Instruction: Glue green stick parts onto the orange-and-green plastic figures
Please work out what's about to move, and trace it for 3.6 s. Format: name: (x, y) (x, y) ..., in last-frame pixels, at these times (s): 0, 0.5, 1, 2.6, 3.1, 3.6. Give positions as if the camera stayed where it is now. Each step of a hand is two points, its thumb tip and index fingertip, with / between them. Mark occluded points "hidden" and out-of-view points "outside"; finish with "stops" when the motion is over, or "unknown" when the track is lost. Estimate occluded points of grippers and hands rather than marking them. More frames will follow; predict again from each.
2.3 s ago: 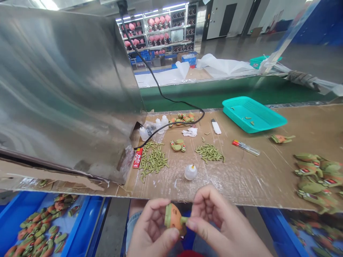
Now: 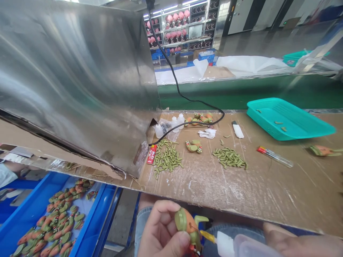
orange-and-green plastic dinosaur figure: hidden (184, 222) (172, 215) hidden hidden (191, 229)
small green stick part: hidden (194, 211) (180, 203) hidden hidden hidden

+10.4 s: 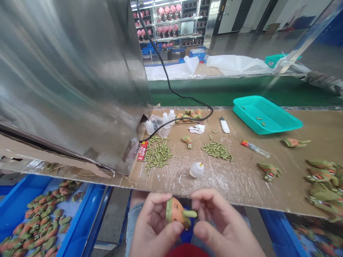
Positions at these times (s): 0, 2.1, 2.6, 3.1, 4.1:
orange-and-green plastic dinosaur figure: (176, 213) (175, 222) (173, 219) (170, 214) (159, 207)
translucent glue bottle with yellow nozzle: (197, 170) hidden hidden (222, 188) (201, 153)
small green stick part: (190, 213) (187, 211) (184, 207) (180, 203) (167, 195)
left hand: (181, 225)/(171, 199) (170, 221)/(168, 203) (168, 219)/(165, 201) (167, 211)/(165, 197) (156, 203)/(155, 193)

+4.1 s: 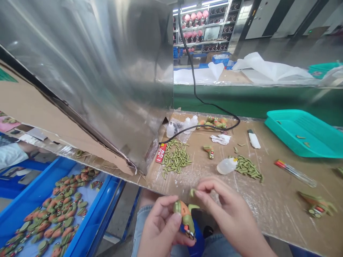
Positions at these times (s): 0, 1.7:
orange-and-green plastic dinosaur figure: (185, 217) (212, 250)
small green stick part: (192, 192) (219, 243)
left hand: (182, 212)/(179, 200) (215, 251)/(207, 227)
right hand: (198, 188)/(199, 196) (227, 244)/outside

